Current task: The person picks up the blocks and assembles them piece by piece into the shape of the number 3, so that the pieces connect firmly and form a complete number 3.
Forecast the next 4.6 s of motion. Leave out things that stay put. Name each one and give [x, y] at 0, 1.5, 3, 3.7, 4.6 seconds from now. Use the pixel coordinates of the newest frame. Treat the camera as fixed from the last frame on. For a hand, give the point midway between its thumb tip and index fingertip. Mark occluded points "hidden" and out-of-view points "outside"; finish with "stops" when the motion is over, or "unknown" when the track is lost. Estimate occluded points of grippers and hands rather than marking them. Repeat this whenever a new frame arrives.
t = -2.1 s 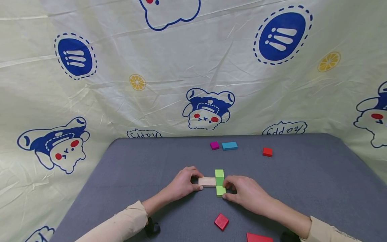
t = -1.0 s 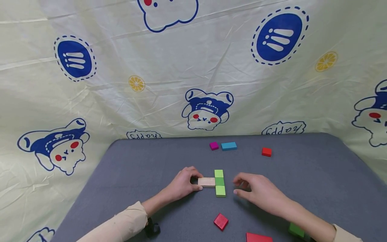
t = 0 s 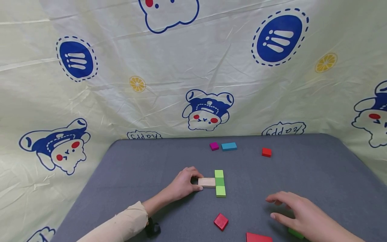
green square block: [296, 233] [297, 229] [256, 211] [238, 203] [226, 201]
right hand: [272, 209] [300, 228] [260, 211] [243, 203] [233, 202]

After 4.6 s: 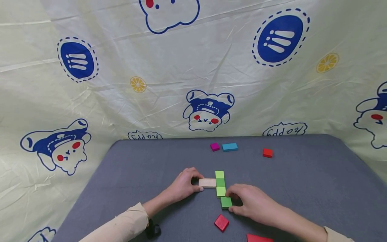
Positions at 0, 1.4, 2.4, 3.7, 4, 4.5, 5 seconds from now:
right hand: [233, 203] [231, 203] [229, 204] [259, 229] [268, 239] stops

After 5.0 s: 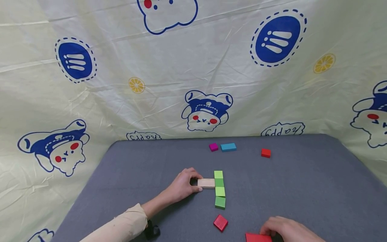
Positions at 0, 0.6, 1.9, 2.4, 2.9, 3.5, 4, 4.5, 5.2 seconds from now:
long red rectangular block: [259, 238] [244, 227] [208, 212] [203, 213] [203, 215] [205, 211] stops
right hand: [268, 240] [253, 228] [217, 214] [213, 214] [213, 214] [214, 212] [215, 211] [218, 205] [225, 189]

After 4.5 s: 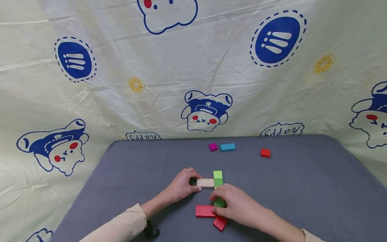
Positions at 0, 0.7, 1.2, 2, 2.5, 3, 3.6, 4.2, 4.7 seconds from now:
red square block: [220, 223] [220, 223] [220, 223] [220, 223] [220, 223] [220, 223] [222, 223] [218, 210] [203, 194]
left hand: [209, 183] [209, 183] [209, 183] [209, 181] [216, 201] [228, 218] [230, 223] [227, 208] [212, 192]
right hand: [217, 205] [225, 189] stops

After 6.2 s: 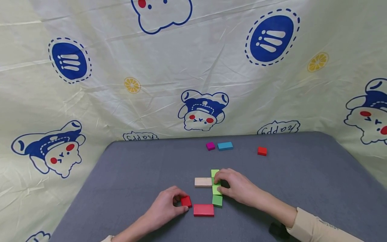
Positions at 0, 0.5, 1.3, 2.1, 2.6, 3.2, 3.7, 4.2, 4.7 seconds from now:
left hand: [196, 202] [197, 202] [195, 186] [203, 178] stops

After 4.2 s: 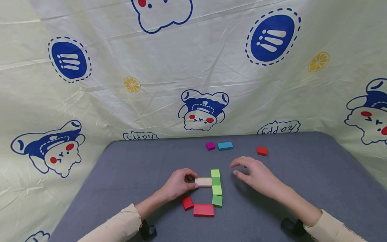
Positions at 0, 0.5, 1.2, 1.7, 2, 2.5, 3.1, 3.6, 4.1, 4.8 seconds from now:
orange-red square block: [262, 151] [262, 151] [262, 151] [262, 151] [262, 151] [262, 151] [259, 153] [250, 154] [239, 156] [225, 160]
right hand: [238, 170] [253, 162] [265, 155] [268, 152] [267, 151] [267, 150] [265, 152] [256, 154] [245, 156] [231, 159]

